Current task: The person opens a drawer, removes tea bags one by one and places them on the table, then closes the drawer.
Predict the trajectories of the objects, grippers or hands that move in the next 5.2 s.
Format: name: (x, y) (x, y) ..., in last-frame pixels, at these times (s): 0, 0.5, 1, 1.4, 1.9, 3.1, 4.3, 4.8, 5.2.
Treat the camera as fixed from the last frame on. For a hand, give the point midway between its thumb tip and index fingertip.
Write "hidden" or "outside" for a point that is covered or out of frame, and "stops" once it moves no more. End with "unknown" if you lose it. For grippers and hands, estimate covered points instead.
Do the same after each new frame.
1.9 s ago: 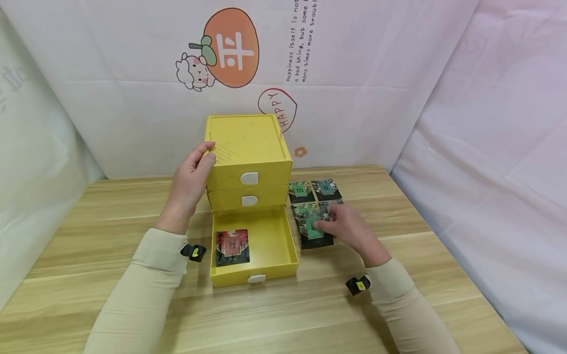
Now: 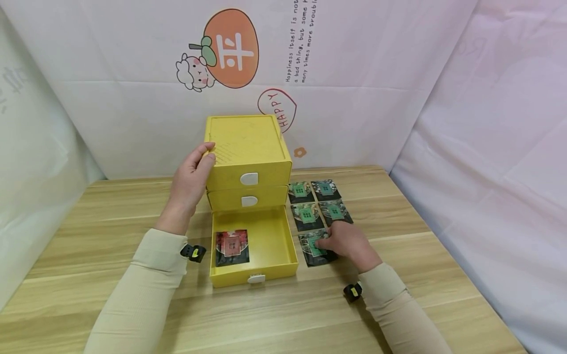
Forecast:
right hand: (330, 245) (330, 245) (331, 246) (329, 243) (316, 227) (264, 230) (249, 236) (247, 236) (245, 238)

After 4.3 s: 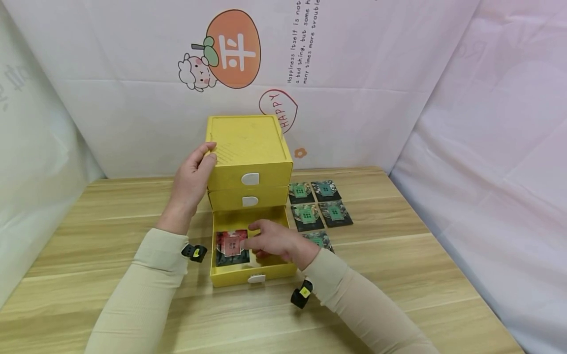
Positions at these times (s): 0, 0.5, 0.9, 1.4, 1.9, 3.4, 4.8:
red tea bag: (232, 248) (232, 247) (232, 246) (232, 245) (231, 245) (242, 228) (291, 206)
right hand: (250, 236) (247, 236) (245, 238) (244, 240) (241, 245) (259, 232) (308, 210)

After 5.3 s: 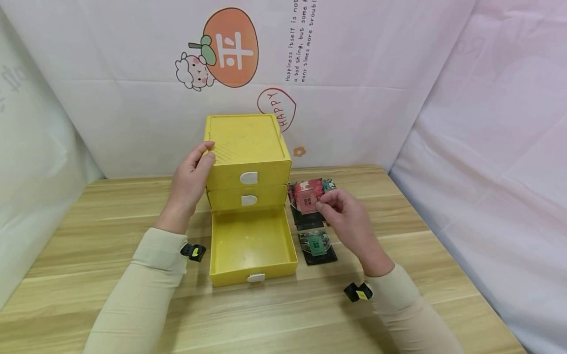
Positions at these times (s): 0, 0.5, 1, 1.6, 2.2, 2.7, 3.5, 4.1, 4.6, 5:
red tea bag: (307, 204) (320, 205) (332, 210) (341, 221) (345, 234) (346, 239) stops
right hand: (323, 204) (336, 206) (345, 210) (354, 220) (357, 232) (359, 237) (362, 241) stops

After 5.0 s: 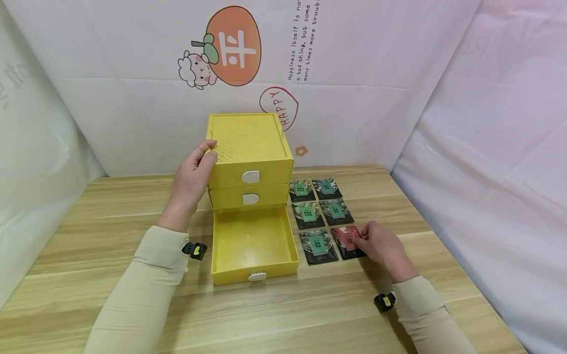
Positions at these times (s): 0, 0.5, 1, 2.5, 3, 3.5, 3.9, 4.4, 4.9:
yellow drawer with white handle: (255, 250) (255, 250) (255, 250) (255, 250) (255, 250) (255, 250) (255, 247) (254, 240) (252, 233)
right hand: (366, 240) (362, 227) (347, 214) (258, 268) (258, 277) (263, 275) (269, 270) (269, 258) (267, 246)

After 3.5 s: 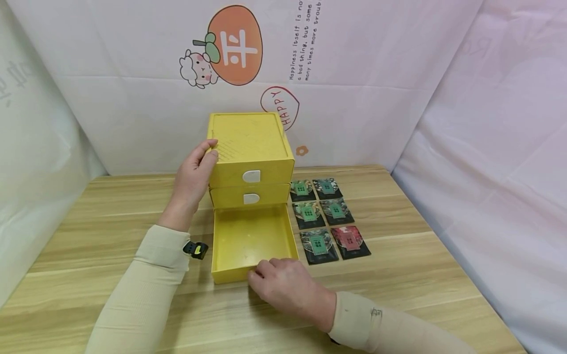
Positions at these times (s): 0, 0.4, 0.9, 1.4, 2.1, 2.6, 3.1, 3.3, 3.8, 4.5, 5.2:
yellow drawer with white handle: (255, 249) (256, 246) (254, 239) (252, 233) (252, 228) (252, 225) (251, 223) (251, 221) (250, 218) stops
right hand: (264, 274) (269, 269) (269, 257) (267, 245) (266, 237) (263, 232) (263, 227) (262, 225) (262, 220) (261, 217) (258, 217)

